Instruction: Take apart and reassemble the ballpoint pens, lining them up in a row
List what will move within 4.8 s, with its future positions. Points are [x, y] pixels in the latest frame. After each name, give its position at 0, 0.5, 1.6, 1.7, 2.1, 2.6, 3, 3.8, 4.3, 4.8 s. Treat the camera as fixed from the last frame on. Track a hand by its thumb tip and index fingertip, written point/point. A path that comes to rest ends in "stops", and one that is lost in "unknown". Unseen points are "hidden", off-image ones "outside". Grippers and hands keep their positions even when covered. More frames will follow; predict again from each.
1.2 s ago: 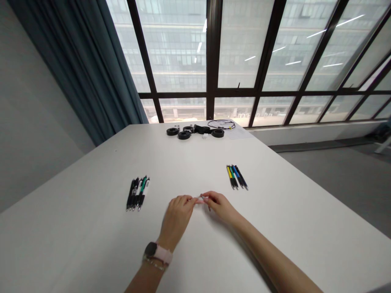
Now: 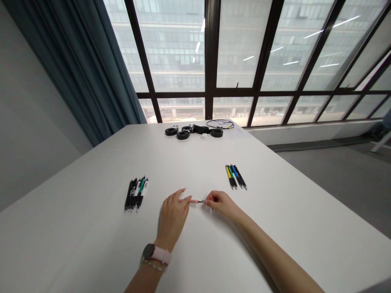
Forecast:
black ink refill: [200, 202] [211, 192] [199, 195] stops
right hand: [205, 202]/[207, 205] [218, 187]/[222, 193] [208, 201]/[207, 202] [207, 202]/[206, 203] [204, 204]/[204, 204] [204, 207]/[201, 206] [204, 209]/[199, 207] [205, 204]/[204, 205] [204, 202]/[204, 200] [203, 202]/[200, 200]

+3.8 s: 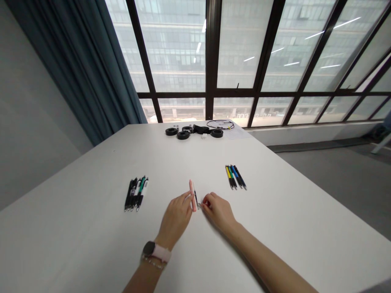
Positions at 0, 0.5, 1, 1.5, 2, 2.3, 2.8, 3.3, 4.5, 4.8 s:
left hand: [188, 205]/[196, 195] [186, 206]/[195, 197] [186, 207]/[195, 197] [186, 207]/[195, 197] [176, 198]/[177, 198] [173, 199]/[174, 200] [174, 200]/[174, 201] [174, 200]/[175, 201] [192, 205]/[193, 204] [189, 204]/[189, 204]
right hand: [204, 204]/[204, 205] [203, 202]/[204, 200] [202, 202]/[200, 200] [203, 203]/[198, 200] [217, 187]/[217, 193] [219, 187]/[221, 194] [219, 188]/[220, 194] [219, 189]/[220, 195] [217, 193]/[217, 199] [216, 193]/[216, 200]

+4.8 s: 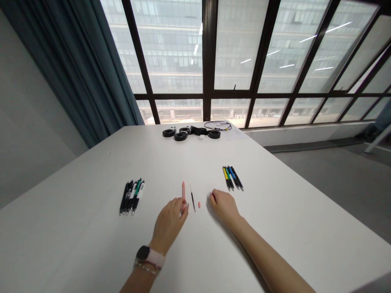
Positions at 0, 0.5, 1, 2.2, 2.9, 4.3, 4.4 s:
pink pen barrel: [184, 197] [181, 198] [183, 196] [173, 195] [161, 192] [159, 192] [156, 191]
black ink refill: [192, 199] [192, 199] [192, 199] [183, 195] [179, 202] stops
left hand: [186, 206]/[186, 206] [182, 205]/[183, 199] [182, 204]/[187, 199] [174, 198]/[179, 196] [165, 194]/[169, 190] stops
right hand: [212, 194]/[213, 201] [206, 196]/[206, 194] [201, 200]/[197, 192] [188, 205]/[183, 199] [184, 214]/[179, 208] [187, 215]/[182, 207] [189, 212]/[185, 204]

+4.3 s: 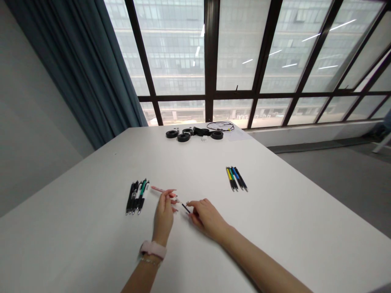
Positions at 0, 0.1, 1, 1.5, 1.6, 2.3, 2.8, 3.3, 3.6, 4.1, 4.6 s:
pink pen barrel: [164, 192] [161, 191] [185, 193] [187, 196] [186, 196] [184, 195] [182, 195] [175, 193] stops
black ink refill: [184, 206] [184, 205] [198, 204] hidden hidden hidden [194, 200] [191, 197] stops
left hand: [170, 194]/[174, 191] [170, 195]/[174, 191] [200, 214]/[196, 198] [199, 208]/[196, 197] [198, 207]/[195, 197] [195, 205]/[193, 195] [192, 202]/[191, 193] [183, 198]/[185, 191] stops
right hand: [192, 215]/[187, 207] [193, 212]/[190, 204] [197, 198]/[201, 195] [201, 192]/[199, 196] [204, 189]/[202, 194] [201, 203]/[199, 198] [203, 193]/[203, 193] [198, 199]/[199, 197] [198, 198]/[198, 197] [199, 198]/[201, 195] [203, 192]/[204, 192]

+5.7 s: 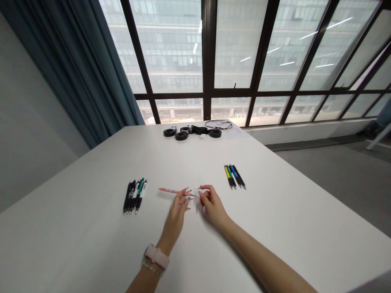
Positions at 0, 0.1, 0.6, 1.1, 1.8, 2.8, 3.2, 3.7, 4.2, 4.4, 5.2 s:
pink pen barrel: [175, 191] [175, 191] [177, 191] [177, 191] [181, 191] [172, 198] stops
small pink pen tip: [200, 194] [200, 194] [199, 195] [198, 197] [197, 200] [193, 207] [196, 204] stops
left hand: [187, 199]/[187, 190] [187, 199]/[187, 190] [190, 204]/[190, 192] [190, 204]/[190, 192] [192, 203]/[194, 193] [183, 196]/[182, 212] [184, 197]/[184, 212] [186, 198]/[185, 213] [184, 197]/[186, 209] stops
right hand: [201, 193]/[200, 190] [201, 193]/[200, 190] [199, 194]/[199, 191] [196, 196]/[198, 192] [195, 198]/[193, 199] [191, 208]/[190, 208] [193, 207]/[191, 204] [194, 203]/[195, 218] [193, 204]/[194, 207] stops

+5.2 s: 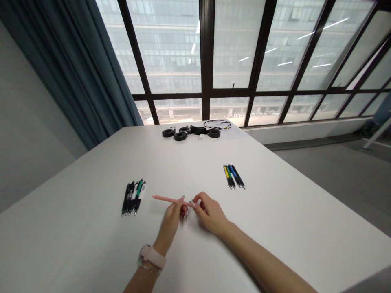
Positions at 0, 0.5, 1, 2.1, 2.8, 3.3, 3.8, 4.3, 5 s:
pink pen barrel: [172, 200] [172, 200] [172, 200] [171, 201] [178, 197] [211, 182] [218, 179] [221, 178] [224, 174]
right hand: [193, 204]/[194, 206] [192, 205]/[195, 212] [194, 203]/[195, 210] [194, 201]/[195, 210] [195, 204]/[197, 205] [218, 188]/[219, 190] [224, 185]/[223, 184] [226, 184]/[224, 180] [229, 183]/[226, 175]

